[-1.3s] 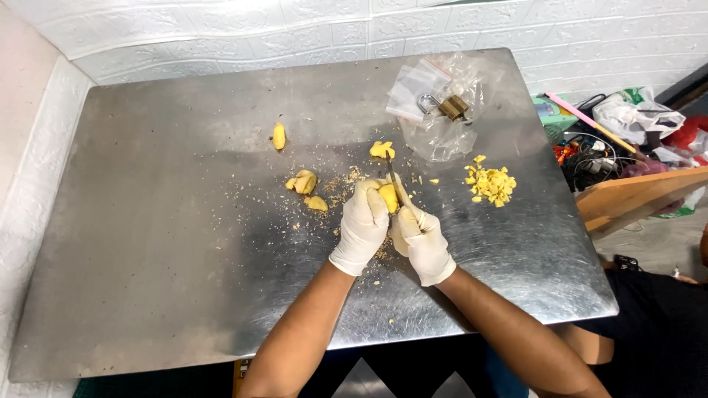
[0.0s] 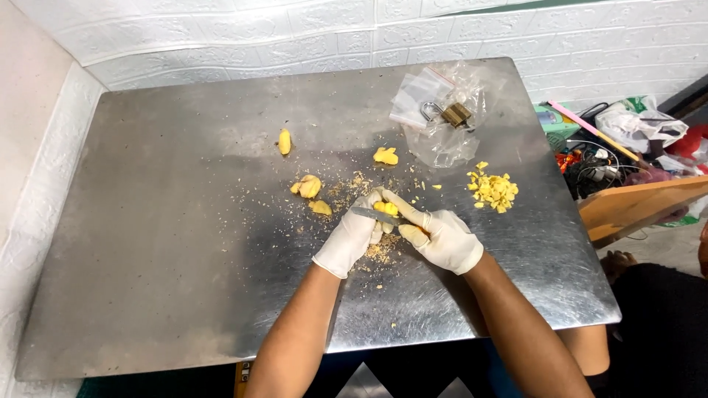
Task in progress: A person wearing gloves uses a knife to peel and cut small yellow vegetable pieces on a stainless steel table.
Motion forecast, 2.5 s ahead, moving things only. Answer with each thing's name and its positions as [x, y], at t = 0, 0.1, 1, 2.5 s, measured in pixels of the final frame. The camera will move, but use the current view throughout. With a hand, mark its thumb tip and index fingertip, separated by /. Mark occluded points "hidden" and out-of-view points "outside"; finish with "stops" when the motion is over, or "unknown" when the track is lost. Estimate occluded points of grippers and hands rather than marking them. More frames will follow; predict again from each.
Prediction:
small paring knife: [391, 220] [393, 217] [392, 219] [424, 203]
peeled yellow ginger piece: [386, 209] [386, 210] [389, 210] [376, 189]
left hand: [386, 191]/[400, 201] [383, 193]/[399, 203] [372, 186]/[385, 201] [359, 169]/[372, 200]
right hand: [406, 229]/[391, 199] [402, 225]/[388, 198] [403, 232]/[394, 205] [408, 212]/[421, 166]

